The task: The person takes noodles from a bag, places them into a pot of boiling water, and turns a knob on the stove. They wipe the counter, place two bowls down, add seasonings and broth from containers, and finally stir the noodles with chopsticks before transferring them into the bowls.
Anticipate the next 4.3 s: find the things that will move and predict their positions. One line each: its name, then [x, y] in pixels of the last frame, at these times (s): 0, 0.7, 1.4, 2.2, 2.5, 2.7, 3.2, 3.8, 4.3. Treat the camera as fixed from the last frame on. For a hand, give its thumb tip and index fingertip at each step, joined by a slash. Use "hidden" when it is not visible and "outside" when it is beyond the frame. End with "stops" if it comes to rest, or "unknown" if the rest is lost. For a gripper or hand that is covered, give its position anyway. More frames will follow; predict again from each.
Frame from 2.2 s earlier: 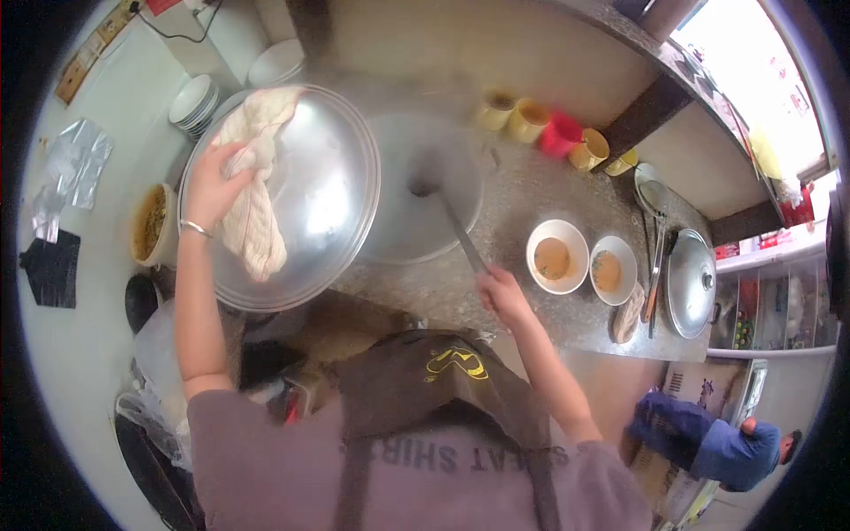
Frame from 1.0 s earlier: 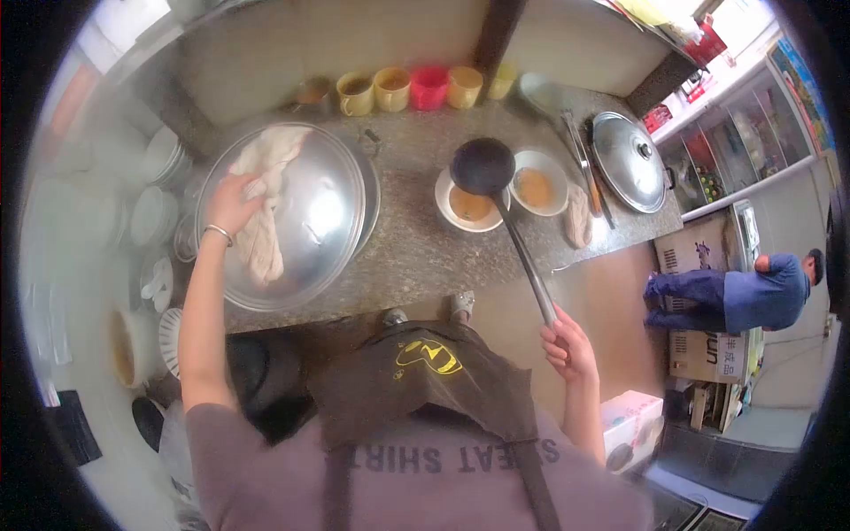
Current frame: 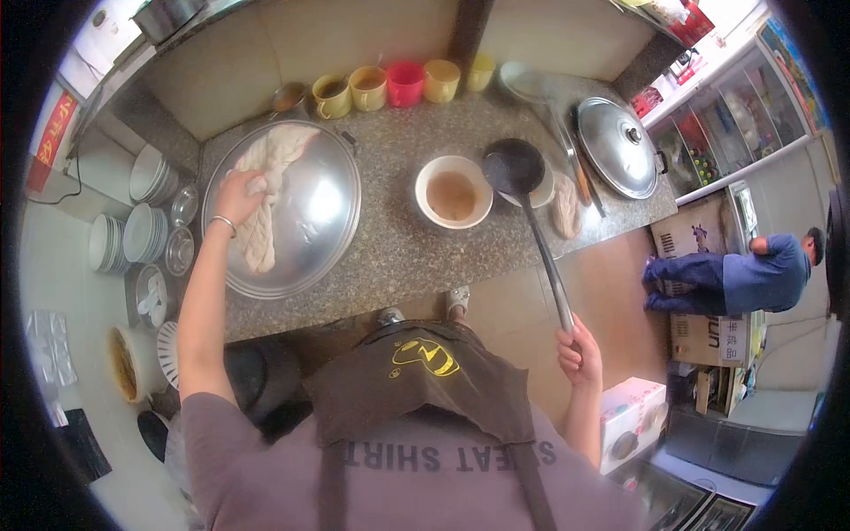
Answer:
large domed metal pot lid: [284, 208] [284, 209] [279, 207] [283, 204] [293, 203] [294, 203] [328, 181] [341, 183] [341, 183]
long cream cloth: [266, 192] [265, 191] [256, 190] [259, 189] [277, 187] [277, 188] [282, 171] [277, 186] [277, 186]
long-handled metal ladle: [537, 228] [582, 226] [576, 222] [478, 204] [554, 211] [561, 211] [578, 113] [570, 127] [568, 121]
pair of long dark chopsticks: [588, 186] [588, 186] [588, 186] [588, 186] [588, 186] [588, 186] hidden hidden [577, 169]
left hand: [258, 194]/[258, 175] [257, 195]/[255, 174] [248, 194]/[243, 174] [254, 194]/[248, 173] [272, 190]/[269, 173] [271, 194]/[270, 177] [285, 198]/[265, 181] [392, 234]/[371, 231] [417, 242]/[402, 237]
right hand: [574, 329]/[566, 309] [589, 312]/[590, 292] [587, 313]/[588, 291] [518, 307]/[511, 285] [555, 312]/[569, 286] [563, 315]/[577, 289] [596, 184]/[604, 163] [603, 195]/[604, 184] [602, 210]/[604, 202]

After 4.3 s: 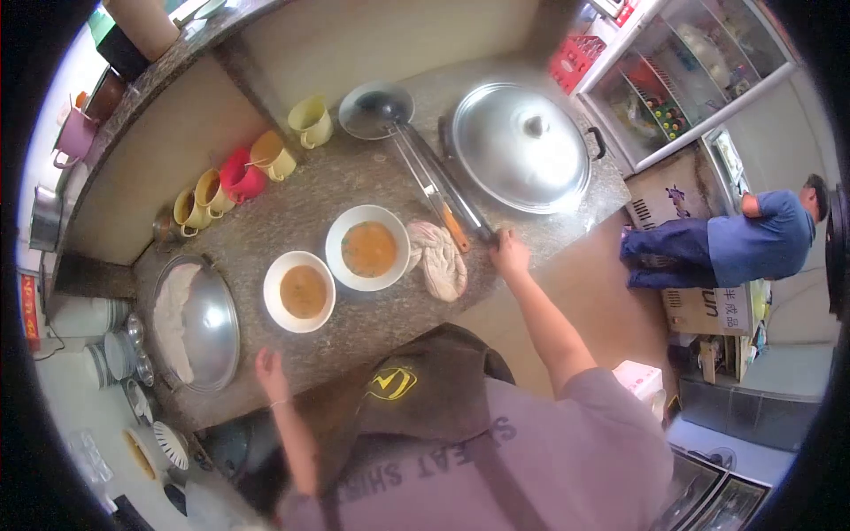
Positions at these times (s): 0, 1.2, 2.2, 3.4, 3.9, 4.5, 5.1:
metal pot lid with knob: [521, 147] [531, 146] [428, 159] [374, 217] [360, 226] [357, 213] [358, 231]
pair of long dark chopsticks: [458, 202] [685, 137] [636, 158] [553, 127] [615, 169] [601, 157] [614, 154]
left hand: [275, 354]/[266, 348] [549, 129]/[541, 113] [429, 119]/[407, 102] [363, 195]/[341, 177] [343, 205]/[324, 189] [344, 198]/[322, 180] [344, 215]/[325, 195]
right hand: [498, 249]/[501, 236] [701, 205]/[690, 195] [609, 167]/[602, 169] [536, 139]/[530, 138] [594, 175]/[588, 180] [599, 174]/[589, 174] [591, 167]/[586, 167]

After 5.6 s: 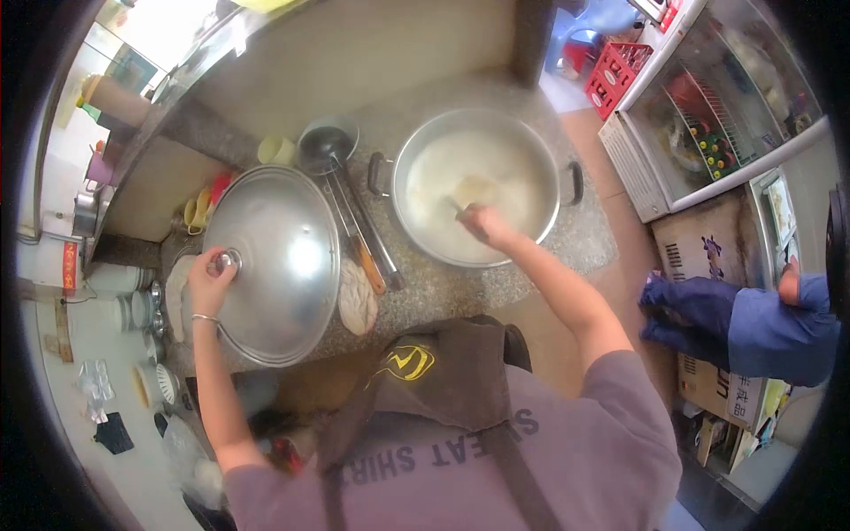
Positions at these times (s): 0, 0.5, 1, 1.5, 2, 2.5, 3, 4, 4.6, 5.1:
metal pot lid with knob: [271, 264] [269, 273] [269, 275] [264, 287] [263, 295] [274, 273] [289, 270] [428, 210] [475, 188] [473, 184]
pair of long dark chopsticks: [465, 214] [552, 217] [537, 236] [479, 225] [542, 196] [540, 239] [532, 216] [622, 279] [600, 319] [455, 313]
left hand: [229, 267]/[221, 252] [228, 275]/[219, 261] [229, 277]/[218, 263] [225, 295]/[214, 281] [223, 304]/[212, 288] [233, 278]/[223, 263] [245, 273]/[234, 254] [429, 187]/[420, 171] [484, 175]/[484, 161] [444, 357]/[433, 333]
right hand: [466, 225]/[462, 222] [551, 214]/[550, 213] [558, 241]/[551, 236] [477, 225]/[474, 221] [539, 189]/[538, 187] [565, 245]/[558, 242] [549, 216]/[543, 213] [662, 291]/[655, 286] [674, 354]/[667, 346] [524, 293]/[510, 292]

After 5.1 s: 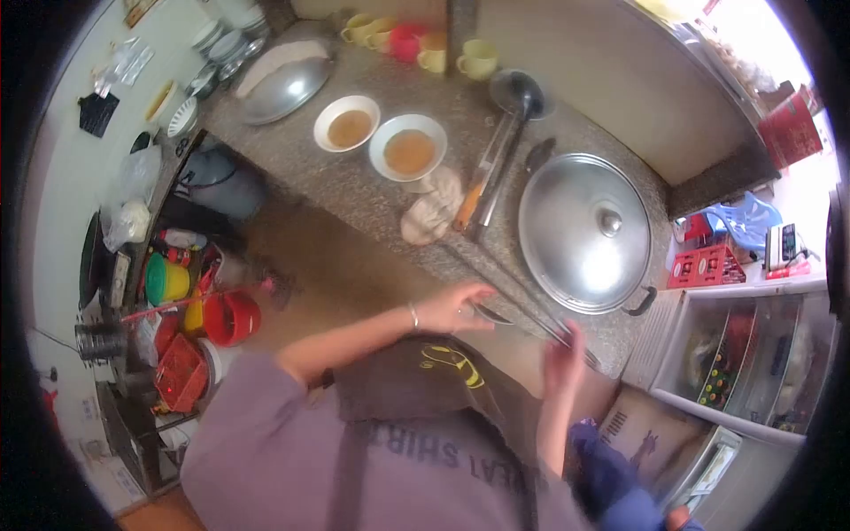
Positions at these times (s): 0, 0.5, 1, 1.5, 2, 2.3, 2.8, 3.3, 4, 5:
pair of long dark chopsticks: [518, 299] [251, 338] [235, 299] [242, 242] [232, 241] [239, 233] [240, 221] [258, 227] [254, 233] [209, 218]
crumpled beige rag: [430, 207] [430, 207] [445, 193] [463, 125] [477, 142] [446, 191] [440, 214] [443, 220] [389, 218] [216, 218]
left hand: [485, 322]/[491, 296] [259, 323]/[276, 312] [250, 288]/[263, 278] [261, 236]/[277, 230] [249, 231]/[264, 226] [247, 220]/[263, 219] [260, 219]/[275, 220] [268, 219]/[282, 218] [261, 219]/[275, 217] [205, 262]/[216, 266]
right hand: [581, 332]/[569, 323] [385, 289]/[391, 269] [449, 175]/[450, 168] [467, 113]/[469, 97] [466, 141]/[481, 135] [429, 189]/[450, 159] [433, 200]/[434, 194] [420, 204]/[422, 204] [376, 230]/[378, 211] [212, 205]/[211, 209]

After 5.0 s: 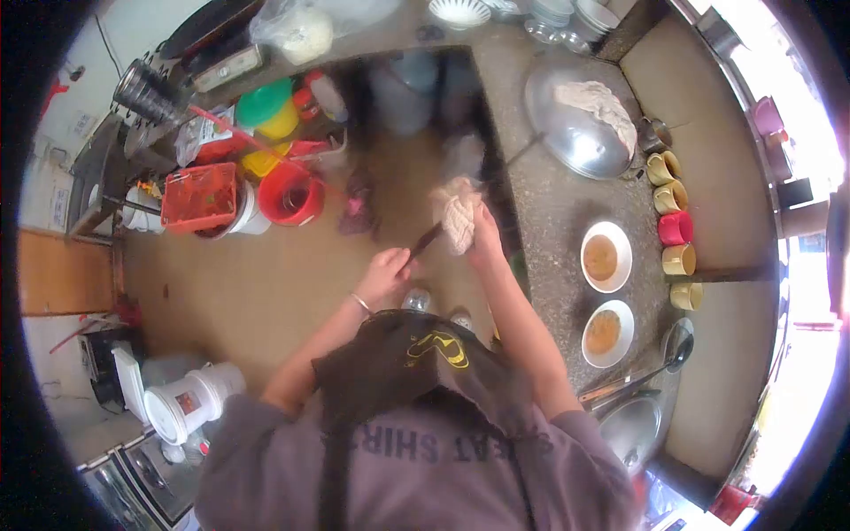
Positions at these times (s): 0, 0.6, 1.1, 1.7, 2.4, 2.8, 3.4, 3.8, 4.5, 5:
pair of long dark chopsticks: [458, 215] [383, 239] [426, 192] [385, 225] [420, 162] [445, 223] [588, 289] [554, 333] [610, 429] [518, 523]
crumpled beige rag: [457, 212] [465, 162] [402, 241] [481, 143] [420, 235] [461, 283] [536, 378] [565, 444] [577, 417] [577, 417]
left hand: [410, 253]/[417, 267] [348, 282]/[350, 281] [374, 253]/[384, 265] [313, 317]/[316, 334] [380, 216]/[385, 214] [447, 177]/[450, 185] [572, 324]/[572, 321] [566, 311]/[563, 305] [603, 437]/[602, 434] [527, 506]/[533, 500]
right hand: [471, 202]/[461, 198] [495, 135]/[478, 140] [416, 219]/[396, 217] [501, 121]/[485, 116] [419, 219]/[418, 205] [461, 285]/[467, 267] [530, 393]/[548, 370] [569, 452]/[579, 446] [577, 457]/[586, 450] [499, 515]/[496, 508]

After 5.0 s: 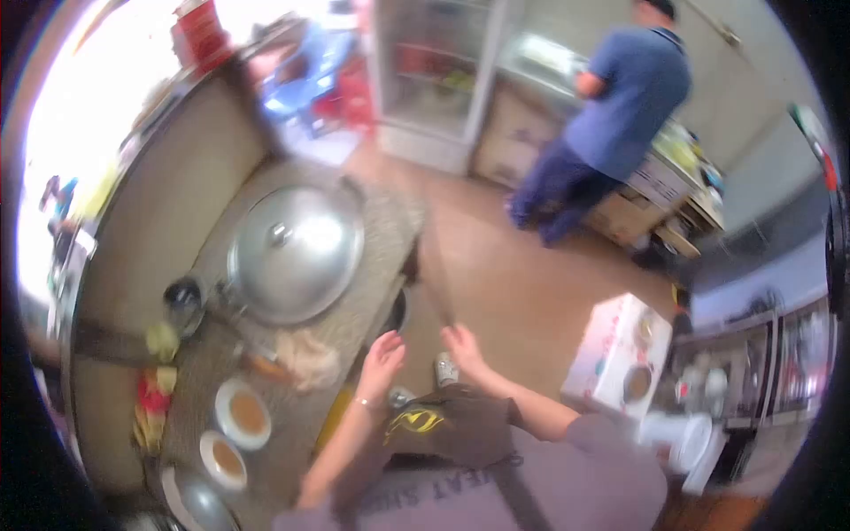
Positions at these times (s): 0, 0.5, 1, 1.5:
pair of long dark chopsticks: [436, 285] [490, 268] [649, 300] [676, 318]
left hand: [400, 348]/[393, 330] [538, 273]/[551, 286] [656, 329]/[649, 349] [677, 348]/[666, 361]
right hand: [444, 331]/[442, 336] [557, 315]/[540, 319] [646, 365]/[637, 360] [613, 435]/[608, 435]

